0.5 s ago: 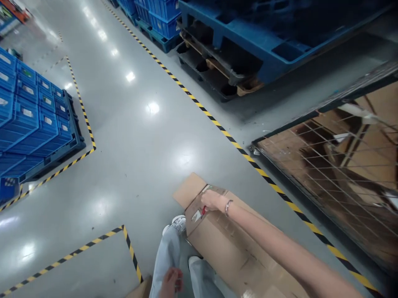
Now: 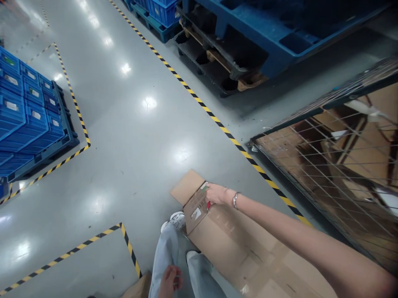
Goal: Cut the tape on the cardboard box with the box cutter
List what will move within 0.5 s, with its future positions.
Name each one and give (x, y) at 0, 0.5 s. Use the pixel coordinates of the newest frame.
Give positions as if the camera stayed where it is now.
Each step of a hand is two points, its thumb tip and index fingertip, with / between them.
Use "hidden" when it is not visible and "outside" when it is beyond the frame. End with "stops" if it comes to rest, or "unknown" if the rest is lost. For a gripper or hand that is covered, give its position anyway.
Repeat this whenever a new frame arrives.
taped brown cardboard box: (251, 258) (262, 264)
red box cutter: (240, 216) (289, 225)
left hand: (175, 267)/(178, 272) outside/(249, 283)

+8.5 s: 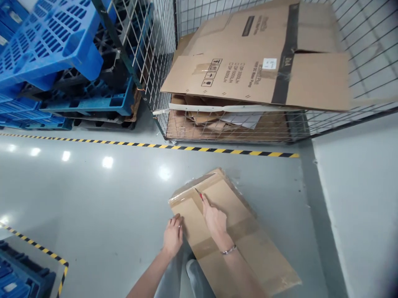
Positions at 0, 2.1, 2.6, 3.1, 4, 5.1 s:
taped brown cardboard box: (231, 236) (254, 254) (259, 258) (260, 257) (262, 255) (262, 253)
red box cutter: (201, 197) outside outside outside outside outside
left hand: (179, 226)/(182, 218) (207, 241)/(195, 244) (208, 242)/(198, 246) unknown
right hand: (208, 204)/(204, 195) outside outside outside outside outside

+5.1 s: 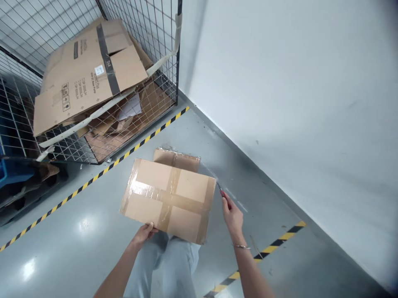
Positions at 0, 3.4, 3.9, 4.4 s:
taped brown cardboard box: (169, 199) (156, 203) (159, 201) (169, 201)
red box cutter: (222, 193) hidden (144, 158) (168, 182)
left hand: (154, 222)/(157, 231) (148, 229)/(147, 234) (144, 230)/(149, 232) (171, 207)/(172, 199)

